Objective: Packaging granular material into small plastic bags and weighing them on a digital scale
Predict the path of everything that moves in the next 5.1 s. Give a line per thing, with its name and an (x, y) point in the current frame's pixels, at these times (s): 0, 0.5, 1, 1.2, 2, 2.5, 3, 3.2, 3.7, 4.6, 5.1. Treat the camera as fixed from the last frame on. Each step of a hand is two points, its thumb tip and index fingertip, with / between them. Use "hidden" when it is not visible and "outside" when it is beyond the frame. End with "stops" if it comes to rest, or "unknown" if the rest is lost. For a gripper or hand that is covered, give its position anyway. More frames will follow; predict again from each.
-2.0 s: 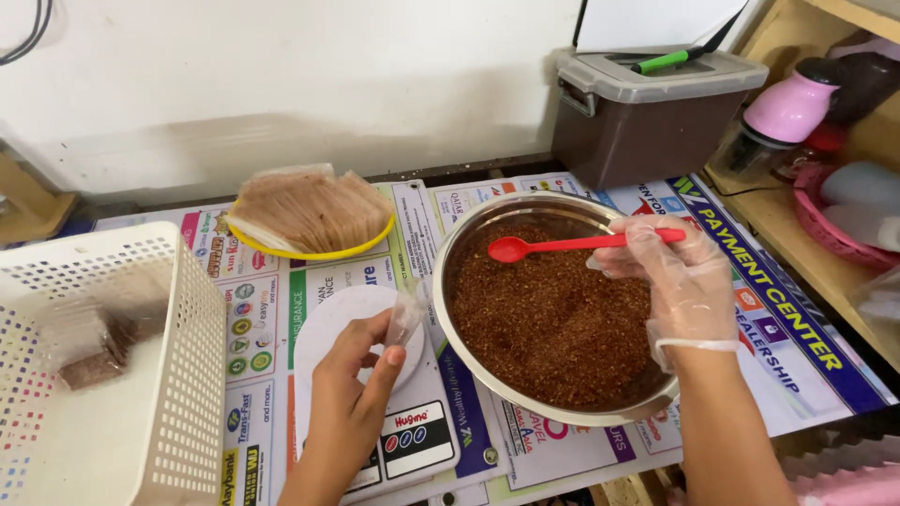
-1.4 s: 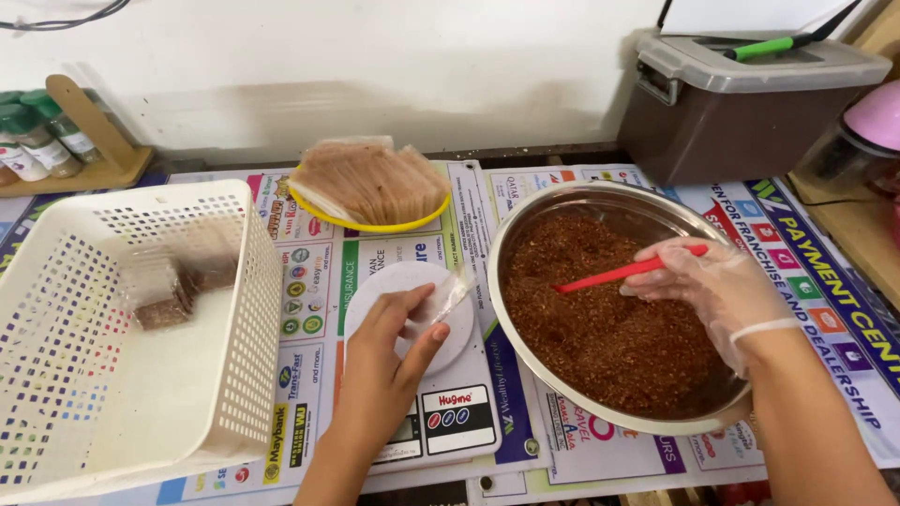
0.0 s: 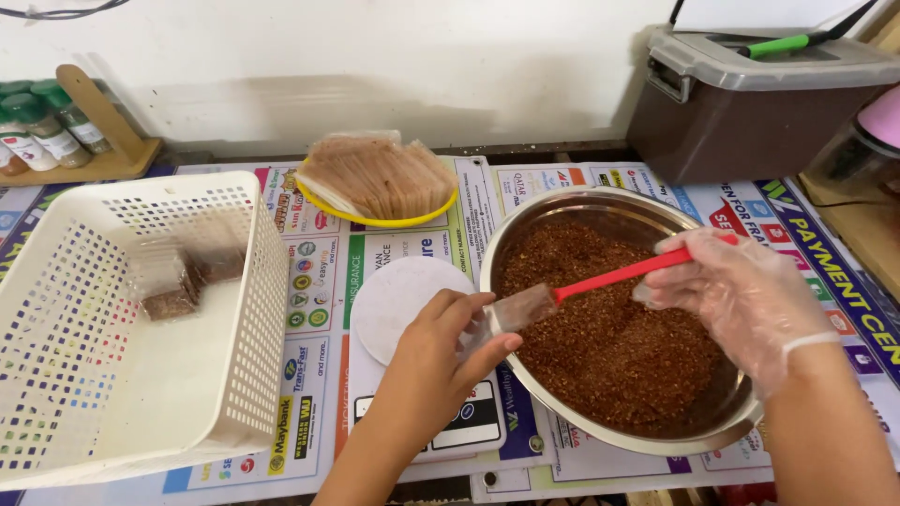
long red plastic spoon: (619, 274) (592, 296) (683, 259) (637, 287) (623, 296) (602, 306) (591, 289) (572, 307) (524, 317) (536, 313) (572, 294)
small clear plastic bag: (506, 315) (498, 314) (422, 300) (420, 298) (412, 318) (408, 316) (424, 313) (425, 319) (434, 322) (451, 320) (482, 307)
white digital kitchen scale: (423, 357) (423, 357) (423, 357) (423, 357) (423, 357) (423, 357) (423, 357) (423, 357) (423, 357) (437, 361) (472, 345)
left hand: (513, 340)/(495, 298) (510, 351)/(490, 286) (446, 337)/(440, 287) (439, 328)/(426, 297) (421, 341)/(427, 314) (425, 337)/(427, 320) (418, 346)/(422, 310) (422, 350)/(427, 319) (360, 343)/(335, 294) (415, 379)/(357, 344) (421, 360)/(393, 320)
right hand: (686, 239)/(659, 249) (652, 294)/(621, 288) (787, 261)/(760, 261) (718, 280)/(684, 283) (689, 287)/(663, 290) (681, 307)/(648, 291) (671, 305)/(643, 280) (634, 311)/(609, 301) (566, 314)/(545, 305) (578, 307)/(556, 300) (618, 286)/(600, 285)

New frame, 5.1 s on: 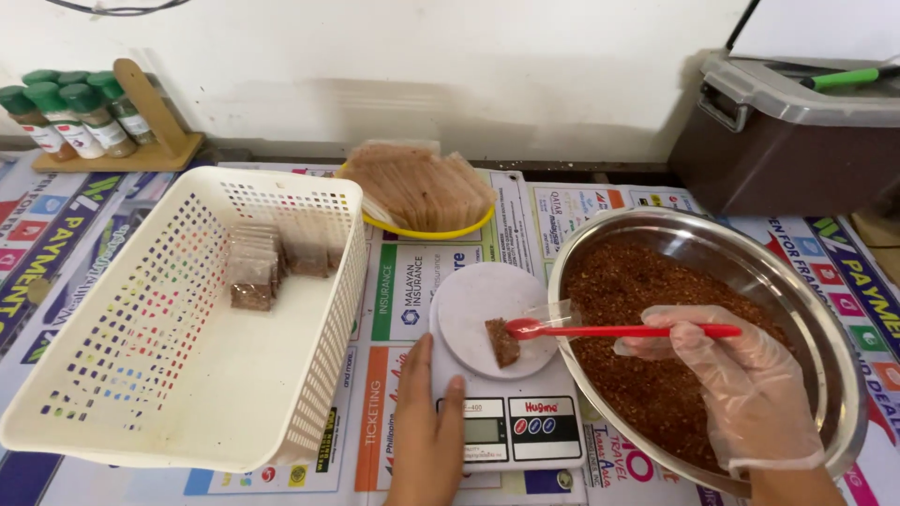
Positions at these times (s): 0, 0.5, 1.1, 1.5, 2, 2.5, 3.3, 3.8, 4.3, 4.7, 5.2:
long red plastic spoon: (622, 330) (614, 337) (615, 342) (686, 317) (649, 308) (640, 311) (639, 312) (637, 312) (637, 311) (642, 315) (646, 312)
small clear plastic bag: (523, 335) (513, 341) (481, 331) (479, 332) (293, 224) (321, 252) (327, 255) (319, 253) (327, 257) (318, 254) (304, 250)
left hand: (452, 381)/(424, 337) (418, 386)/(409, 334) (491, 355)/(490, 325) (476, 342)/(480, 340) (280, 223)/(286, 233) (289, 247)/(310, 252) (302, 281)/(324, 273) (294, 296)/(299, 299) (295, 289)/(320, 283) (335, 168)/(353, 183) (488, 188)/(493, 189)
right hand: (674, 328)/(653, 324) (669, 336)/(645, 333) (680, 358)/(653, 334) (767, 338)/(731, 318) (705, 328)/(686, 306) (695, 332)/(675, 311) (694, 333)/(676, 312) (692, 333)/(672, 314) (693, 333)/(673, 312) (691, 339)/(675, 317) (698, 338)/(683, 315)

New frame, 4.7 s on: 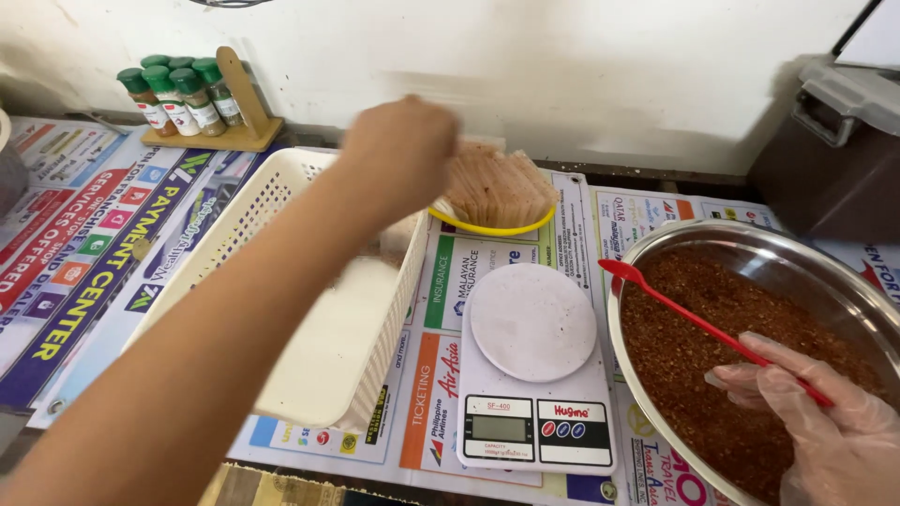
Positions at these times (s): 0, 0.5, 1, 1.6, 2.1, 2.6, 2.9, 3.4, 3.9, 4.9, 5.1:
long red plastic spoon: (709, 327) (714, 325) (714, 327) (766, 356) (791, 410) (680, 422) (708, 400) (762, 398) (778, 397) (831, 394) (769, 369)
small clear plastic bag: hidden hidden hidden (574, 319) (576, 378) (592, 412) (602, 382) (566, 371) (573, 363) (652, 367) (639, 352)
left hand: (407, 155)/(423, 172) (549, 186)/(553, 188) (531, 134)/(539, 148) (576, 307)/(577, 309) (575, 383)/(569, 392) (613, 411)/(605, 359) (587, 414)/(574, 340) (574, 403)/(562, 333) (567, 389)/(560, 328) (629, 395)/(628, 329) (629, 383)/(626, 316)
right hand: (764, 358)/(746, 333) (772, 357)/(756, 332) (772, 356)/(758, 333) (852, 381)/(812, 368) outside/(898, 419) (757, 416)/(715, 408) (788, 398)/(760, 395) (873, 417)/(835, 405) (836, 419)/(801, 399) outside/(898, 385) (863, 373)/(807, 361)

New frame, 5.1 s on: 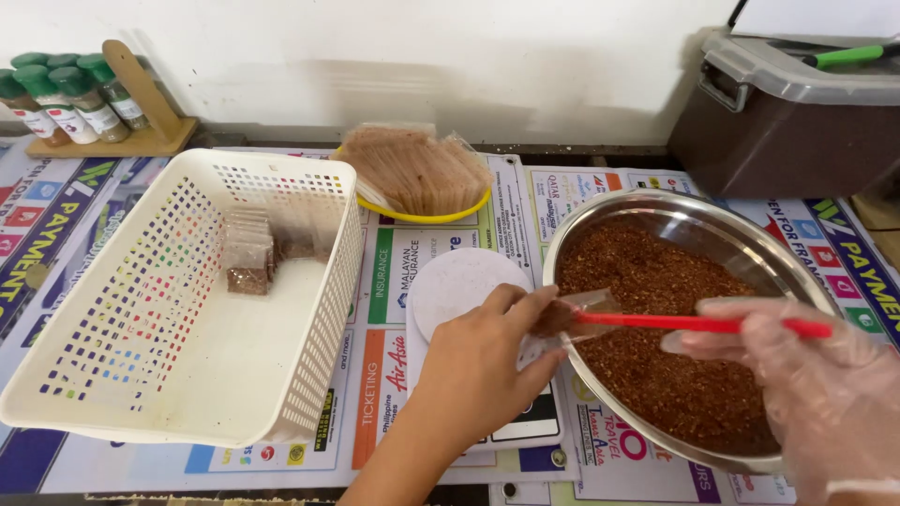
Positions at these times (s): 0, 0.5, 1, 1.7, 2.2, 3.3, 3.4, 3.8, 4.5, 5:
long red plastic spoon: (682, 322) (723, 318) (701, 345) (708, 328) (698, 359) (700, 355) (701, 362) (674, 351) (746, 291) (738, 297)
small clear plastic bag: (567, 320) (500, 309) (484, 283) (503, 315) (526, 377) (513, 381) (515, 384) (519, 384) (476, 308) (475, 296)
left hand: (559, 352)/(553, 288) (498, 331)/(522, 291) (499, 308)/(496, 306) (497, 350)/(510, 339) (502, 400)/(513, 400) (497, 416)/(518, 395) (502, 418)/(515, 411) (504, 416)/(522, 401) (486, 326)/(492, 298) (474, 301)/(482, 295)
right hand: (757, 316)/(714, 311) (880, 369)/(824, 330) (793, 375)/(746, 347) (823, 364)/(778, 330) (812, 355)/(756, 341) (815, 390)/(768, 359) (797, 357)/(750, 348) (753, 322)/(716, 332) (857, 351)/(824, 322) (850, 340)/(813, 325)

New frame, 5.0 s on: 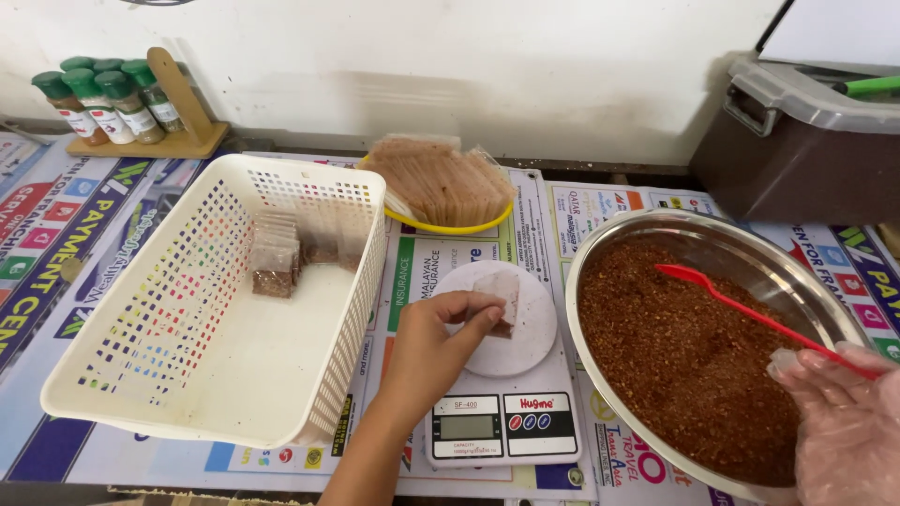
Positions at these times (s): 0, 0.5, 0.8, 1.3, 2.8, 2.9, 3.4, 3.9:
long red plastic spoon: (764, 319) (757, 320) (745, 317) (743, 320) (767, 342) (762, 341) (760, 344) (717, 362)
small clear plastic bag: (495, 306) (538, 391) (318, 207) (313, 242) stops
left hand: (498, 312)/(506, 306) (522, 385)/(526, 386) (318, 212)/(314, 211) (285, 227)/(302, 235) (510, 173)/(509, 177) (504, 180)/(497, 185) (488, 122)/(501, 122) (488, 413)/(493, 380)
right hand: (881, 369)/(843, 352) (876, 375)/(832, 349) (866, 383)/(824, 345) (870, 396)/(821, 346) (860, 368)/(811, 351) (855, 366)/(809, 354) (855, 377)/(811, 361) (861, 407)/(809, 389)

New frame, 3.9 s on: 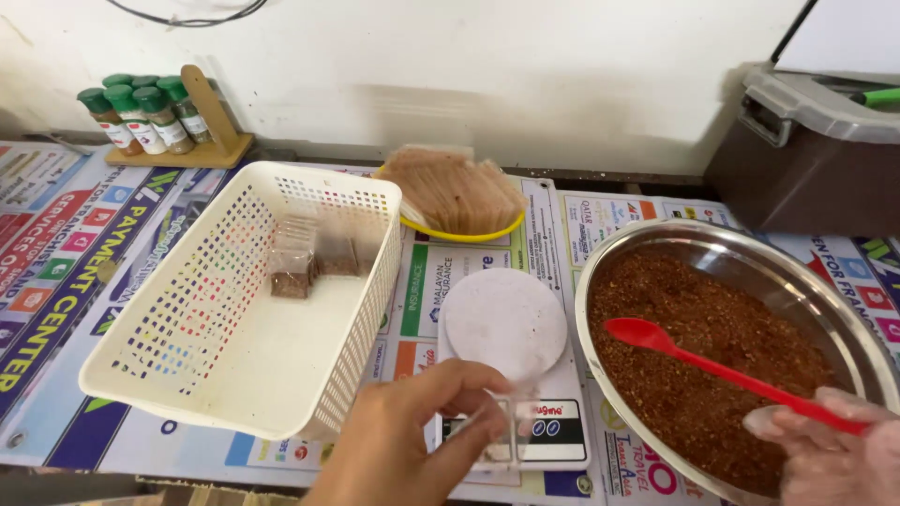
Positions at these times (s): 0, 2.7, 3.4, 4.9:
long red plastic spoon: (734, 377) (657, 391) (619, 363) (643, 336)
small clear plastic bag: (506, 419) (593, 373) (531, 354) hidden
left hand: (503, 418)/(508, 386) (627, 447)/(590, 371) (528, 364)/(499, 328) unknown
right hand: (883, 426)/(829, 407) (738, 402)/(700, 389) (691, 360)/(657, 359) (719, 348)/(675, 338)

